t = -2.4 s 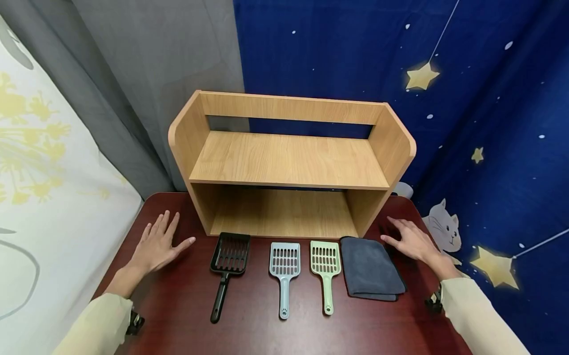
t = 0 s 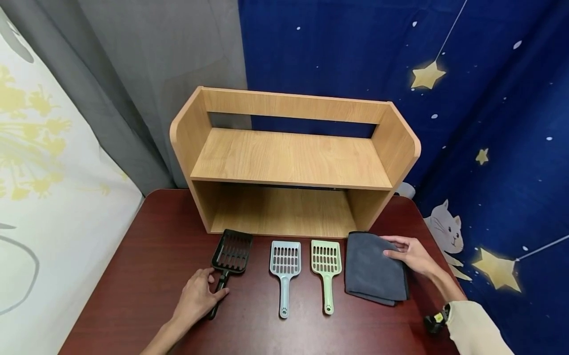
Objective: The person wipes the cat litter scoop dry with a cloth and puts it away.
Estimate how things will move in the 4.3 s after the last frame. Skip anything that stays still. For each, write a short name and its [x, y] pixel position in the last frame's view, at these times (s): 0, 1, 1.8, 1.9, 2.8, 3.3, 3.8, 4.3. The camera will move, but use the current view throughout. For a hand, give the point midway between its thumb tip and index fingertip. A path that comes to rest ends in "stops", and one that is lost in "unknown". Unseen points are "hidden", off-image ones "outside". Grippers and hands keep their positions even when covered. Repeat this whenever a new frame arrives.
black litter scoop: [230, 259] [234, 260] [240, 245] [244, 244] [286, 246] [286, 249] [295, 246] [288, 246]
dark gray folded cloth: [376, 267] [379, 260] [366, 252] [364, 249] [331, 240] [312, 249] [324, 249] [316, 247]
left hand: [214, 282] [209, 281] [215, 263] [218, 260] [259, 254] [277, 251] stops
right hand: [377, 247] [382, 240] [373, 234] [371, 232] [327, 223] [290, 239] [304, 235] [293, 234]

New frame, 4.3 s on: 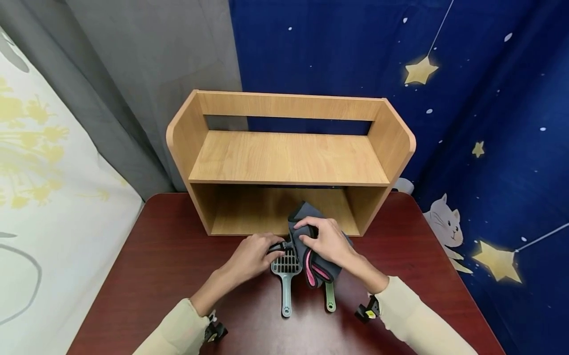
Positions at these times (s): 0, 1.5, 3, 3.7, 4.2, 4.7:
black litter scoop: [288, 246] [310, 259] [310, 259] [295, 245] [310, 251] [307, 252]
dark gray folded cloth: [316, 245] [318, 227] [302, 226] [337, 236] [315, 241] [318, 241]
left hand: [279, 247] [279, 258] [278, 259] [264, 251] [279, 254] [276, 255]
right hand: [292, 233] [317, 222] [303, 221] [340, 217] [321, 223] [324, 223]

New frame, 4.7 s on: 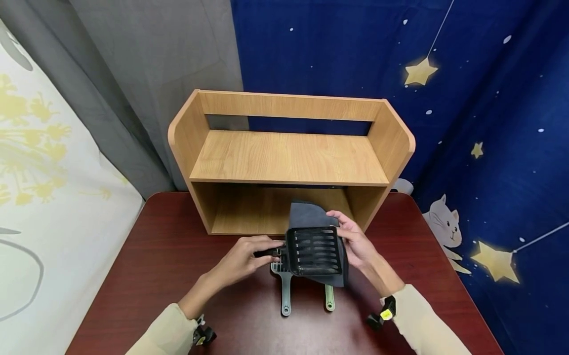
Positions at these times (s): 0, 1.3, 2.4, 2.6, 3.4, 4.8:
black litter scoop: [307, 250] [298, 248] [285, 232] [285, 231] [289, 236] [290, 239]
dark gray folded cloth: [317, 240] [330, 240] [329, 241] [317, 241] [328, 243] [338, 247]
left hand: [276, 253] [268, 250] [259, 247] [264, 246] [267, 252] [261, 251]
right hand: [324, 222] [331, 220] [325, 232] [307, 243] [326, 232] [344, 229]

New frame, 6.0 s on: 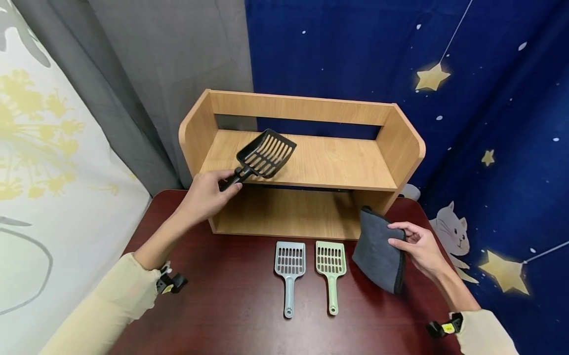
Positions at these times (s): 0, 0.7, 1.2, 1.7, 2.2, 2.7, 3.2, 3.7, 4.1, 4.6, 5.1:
black litter scoop: [262, 159] [252, 150] [256, 145] [265, 144] stops
left hand: [235, 178] [231, 158] [238, 151] [259, 153] [254, 153] [241, 204] [259, 241] [277, 267] [283, 269] [274, 270] [271, 274]
right hand: [384, 236] [386, 238] [388, 238] [385, 239] [386, 240] [387, 241] [385, 242] [384, 244] stops

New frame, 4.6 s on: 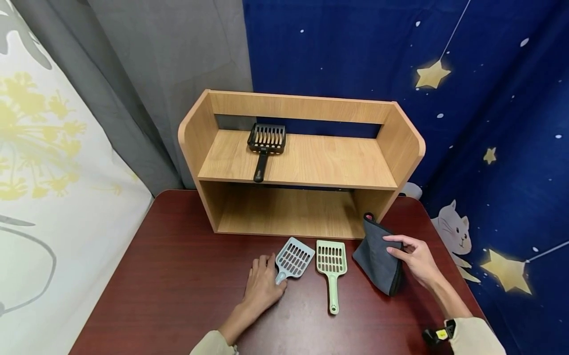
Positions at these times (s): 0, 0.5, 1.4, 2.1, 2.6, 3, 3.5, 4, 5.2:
light blue litter scoop: [291, 263] [290, 261] [289, 254] [303, 254] [303, 256] [300, 257] [304, 252] [301, 255] [303, 262]
dark gray folded cloth: [380, 257] [379, 258] [376, 250] [328, 247] [328, 250] [323, 253] [332, 246] [341, 236] [326, 238]
left hand: [274, 269] [271, 273] [268, 260] [286, 258] [288, 259] [292, 259] [286, 257] [277, 259] [279, 263]
right hand: [382, 244] [382, 247] [381, 236] [315, 240] [314, 243] [306, 247] [323, 238] [341, 227] [327, 232]

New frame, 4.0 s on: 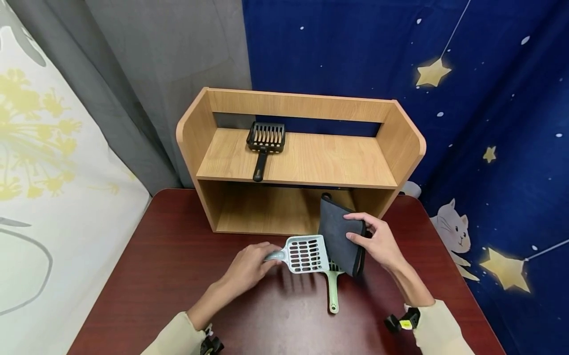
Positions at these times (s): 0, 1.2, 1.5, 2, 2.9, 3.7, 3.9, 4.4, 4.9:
light blue litter scoop: [300, 254] [303, 262] [314, 268] [303, 263] [308, 248] [302, 250] [308, 251] [311, 253] [300, 247]
dark gray folded cloth: [341, 236] [326, 237] [306, 233] [328, 239] [326, 234] [335, 236] [328, 233] [318, 233] [339, 239]
left hand: [277, 258] [279, 263] [288, 266] [279, 263] [283, 253] [277, 252] [283, 253] [284, 254] [275, 249]
right hand: [341, 227] [327, 231] [310, 232] [328, 231] [330, 218] [341, 219] [332, 221] [325, 225] [345, 223]

